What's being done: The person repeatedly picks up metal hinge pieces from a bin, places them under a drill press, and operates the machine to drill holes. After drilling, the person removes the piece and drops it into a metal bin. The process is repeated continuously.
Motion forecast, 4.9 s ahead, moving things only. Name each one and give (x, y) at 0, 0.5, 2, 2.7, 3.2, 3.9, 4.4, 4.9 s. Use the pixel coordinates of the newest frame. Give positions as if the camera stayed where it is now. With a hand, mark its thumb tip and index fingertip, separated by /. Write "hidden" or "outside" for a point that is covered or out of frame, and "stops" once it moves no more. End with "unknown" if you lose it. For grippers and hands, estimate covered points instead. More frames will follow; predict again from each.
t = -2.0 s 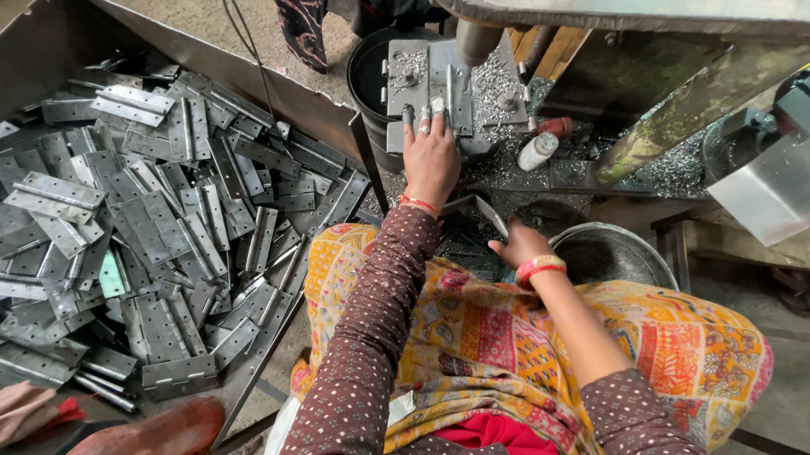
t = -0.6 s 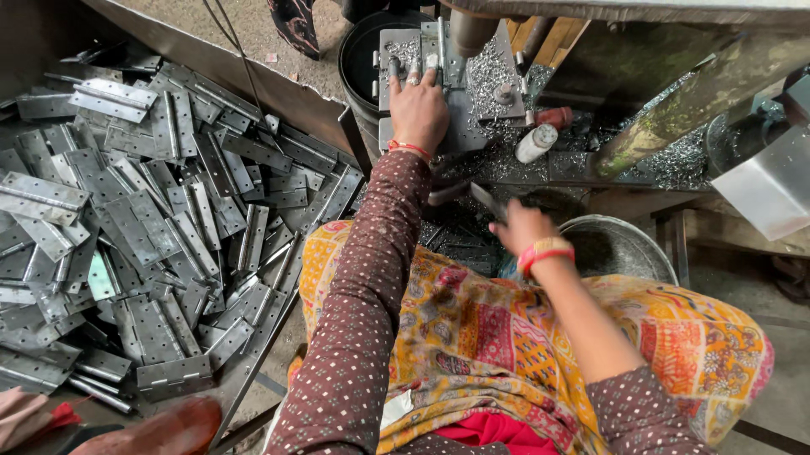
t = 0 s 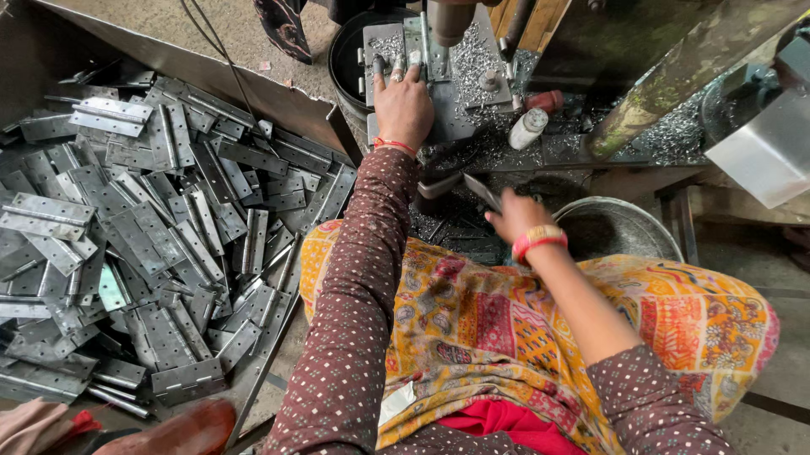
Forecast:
metal drill press lever: (480, 191) (485, 186) (484, 195) (485, 199) (485, 197) (495, 198) (493, 185) (494, 188)
steel hinge: (425, 48) (429, 63) (436, 93) (432, 78) (434, 55) (432, 41) stops
left hand: (419, 89)/(420, 91) (433, 118)/(435, 116) (435, 134)/(430, 119) (436, 121)/(432, 108) (441, 114)/(438, 108) (425, 108)/(424, 104) (269, 250)/(257, 236) (263, 248)/(261, 242)
right hand: (485, 217)/(507, 207) (506, 180)/(534, 154) (484, 223)/(507, 205) (485, 225)/(503, 203) (488, 224)/(506, 211) (496, 219)/(512, 203) (506, 210)/(525, 180) (499, 210)/(517, 177)

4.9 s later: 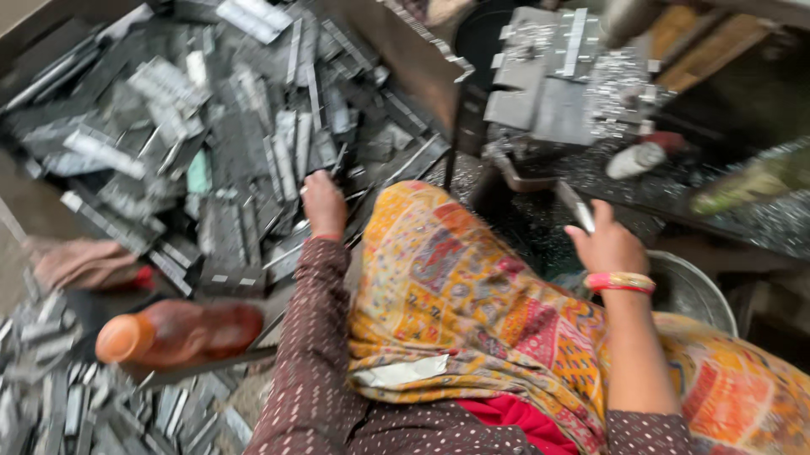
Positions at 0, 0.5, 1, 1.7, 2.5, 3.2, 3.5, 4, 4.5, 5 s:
metal drill press lever: (575, 205) (583, 206) (580, 201) (566, 210) (571, 201) (574, 195) (564, 213) (604, 205) stops
steel hinge: (329, 171) (555, 102) (565, 105) (571, 93) (574, 78) (576, 42) (577, 40) (581, 138) (538, 93) (555, 98)
left hand: (329, 181)/(330, 175) (531, 140)/(543, 107) (551, 143)/(547, 125) (550, 130)/(547, 121) (559, 116)/(553, 113) (557, 87)/(552, 96) (556, 88)/(553, 94) (560, 170)/(564, 156) (535, 116)/(541, 82) (547, 137)/(541, 121)
right hand: (570, 228)/(601, 203) (563, 231)/(591, 206) (559, 232)/(587, 213) (552, 244)/(575, 238) (561, 232)/(590, 224) (561, 225)/(585, 223) (546, 239)/(575, 233) (608, 197)/(653, 182) (603, 200)/(645, 184) (578, 207)/(619, 190)

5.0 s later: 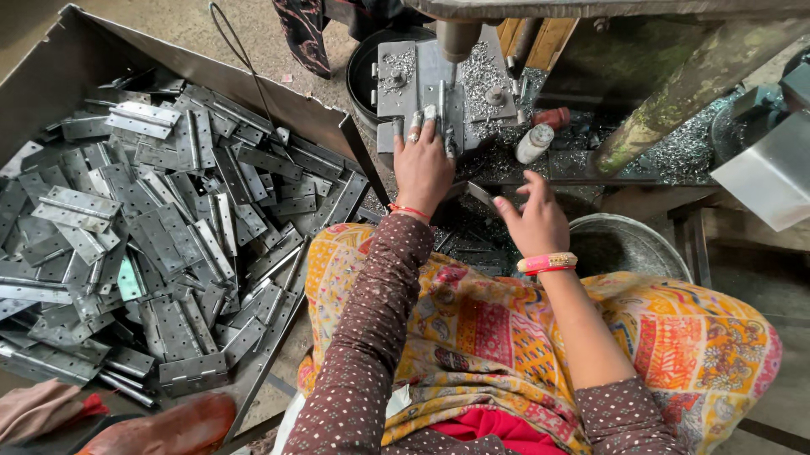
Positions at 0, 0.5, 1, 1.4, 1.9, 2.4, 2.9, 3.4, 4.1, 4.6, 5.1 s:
metal drill press lever: (482, 196) (486, 202) (484, 217) (486, 215) (487, 213) (484, 208) (482, 210) (486, 206) (483, 206) (489, 208) (489, 214)
steel hinge: (440, 114) (446, 110) (444, 104) (444, 80) (443, 62) (440, 65) (440, 65) (440, 65) (440, 65) (440, 65) hidden
steel hinge: hidden hidden hidden hidden hidden hidden (220, 227) (355, 112) (445, 120) (450, 118) (442, 101)
left hand: (448, 149)/(439, 136) (442, 144)/(442, 135) (447, 137)/(444, 125) (447, 122)/(448, 119) (440, 107)/(442, 109) (305, 172)/(300, 161) (233, 233)/(230, 230) (357, 144)/(355, 125) (450, 149)/(441, 133) (446, 147)/(442, 138) (442, 139)/(439, 132)
right hand: (499, 202)/(530, 175) (491, 228)/(518, 214) (493, 242)/(515, 225) (492, 236)/(512, 219) (495, 233)/(514, 224) (511, 227)/(535, 216) (511, 233)/(538, 222) (498, 230)/(521, 220) (492, 233)/(516, 224) (497, 233)/(518, 217) (492, 238)/(511, 226)

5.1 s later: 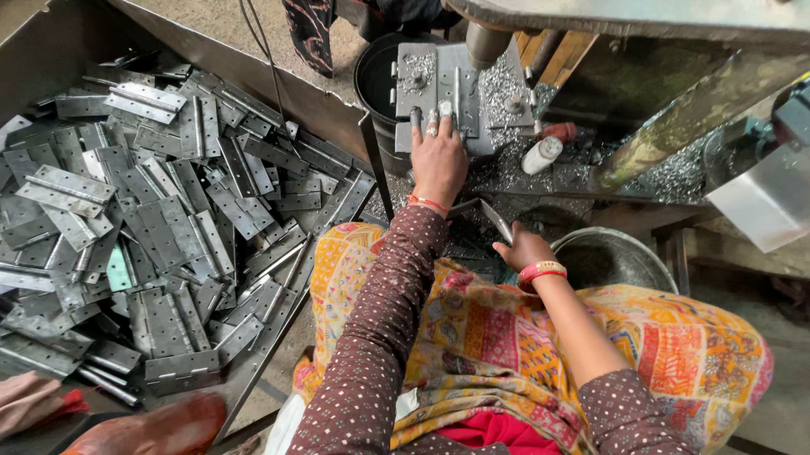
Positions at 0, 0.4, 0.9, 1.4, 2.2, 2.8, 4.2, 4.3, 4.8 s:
metal drill press lever: (495, 217) (489, 221) (489, 221) (502, 206) (502, 206) (495, 211) (496, 201) (496, 201) (519, 220)
steel hinge: (457, 101) (454, 85) (451, 68) (464, 120) (430, 116) (460, 108) (459, 75) (455, 65) (463, 69)
left hand: (455, 139)/(452, 133) (458, 127)/(456, 127) (446, 107)/(446, 112) (469, 171)/(467, 157) (437, 145)/(417, 121) (454, 153)/(451, 139) (454, 121)/(454, 122) (454, 115)/(452, 120) (388, 143)/(388, 129)
right hand: (494, 241)/(513, 230) (494, 242)/(514, 234) (491, 240)/(514, 228) (525, 198)/(551, 178) (522, 196)/(551, 173) (492, 240)/(517, 218) (501, 227)/(524, 217) (501, 228)/(522, 217) (517, 236)/(538, 215)

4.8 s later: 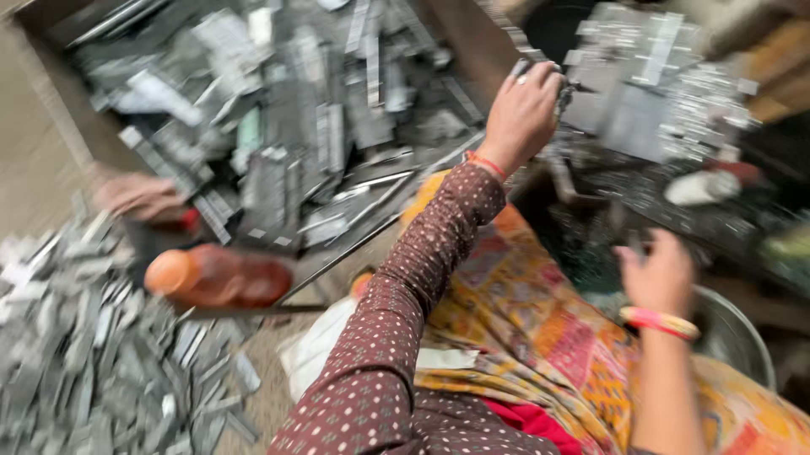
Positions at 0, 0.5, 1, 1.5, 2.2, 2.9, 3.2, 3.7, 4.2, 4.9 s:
metal drill press lever: (629, 234) (623, 213) (623, 213) (623, 213) (602, 230) (606, 224) (614, 207) (617, 210) (621, 218) (621, 218)
steel hinge: hidden (314, 134) (323, 135) (603, 104) (638, 107) (647, 78) (651, 66) (656, 53) (650, 58) (612, 109)
left hand: (536, 100)/(542, 85) (325, 150)/(320, 146) (327, 147)/(326, 146) (585, 137)/(604, 104) (613, 139)/(616, 119) (611, 129)/(611, 115) (622, 114)/(620, 108) (623, 101)/(618, 104) (618, 105)/(618, 104) (629, 128)/(643, 111)
right hand: (619, 249)/(654, 237) (645, 233)/(677, 219) (646, 232)/(685, 214) (636, 231)/(675, 211) (590, 250)/(621, 241) (588, 255)/(615, 249) (601, 239)/(630, 236) (604, 244)/(633, 243) (619, 235)/(655, 229) (684, 223)/(730, 215)

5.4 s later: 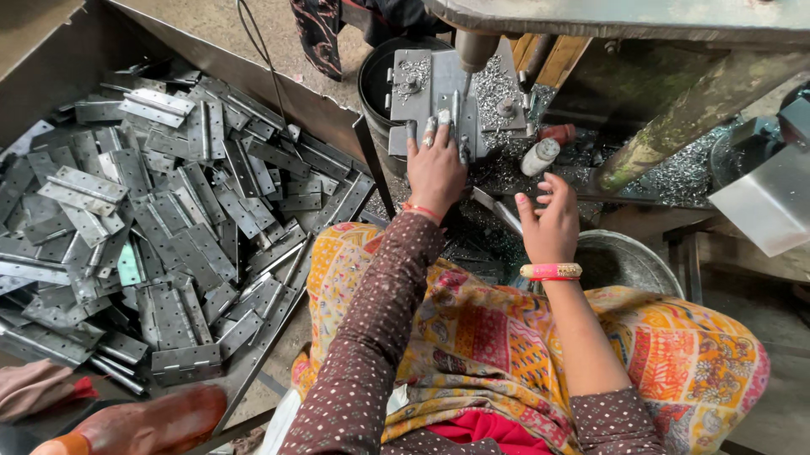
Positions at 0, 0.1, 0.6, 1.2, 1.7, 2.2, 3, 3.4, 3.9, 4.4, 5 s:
metal drill press lever: (494, 206) (494, 206) (492, 203) (490, 200) (491, 201) (504, 222) (492, 208) (492, 208) (492, 208) (493, 211) (490, 220)
steel hinge: (456, 124) (453, 115) (453, 108) (451, 85) (449, 75) stops
steel hinge: hidden hidden hidden hidden hidden hidden (179, 252) (265, 169) (461, 147) (459, 140) (455, 118)
left hand: (454, 156)/(450, 143) (453, 148)/(450, 133) (451, 141)/(450, 133) (452, 124)/(453, 121) (449, 125)/(450, 127) (417, 143)/(417, 125) (219, 261)/(182, 253) (281, 198)/(282, 174) (472, 184)/(450, 158) (472, 171)/(462, 163) (455, 153)/(451, 142)
right hand: (518, 198)/(546, 179) (503, 208)/(534, 184) (493, 233)/(520, 222) (495, 231)/(518, 219) (497, 232)/(522, 222) (506, 248)/(537, 240) (523, 214)/(544, 196) (509, 217)/(531, 191) (504, 220)/(524, 196) (496, 223)/(521, 198) (490, 242)/(511, 227)

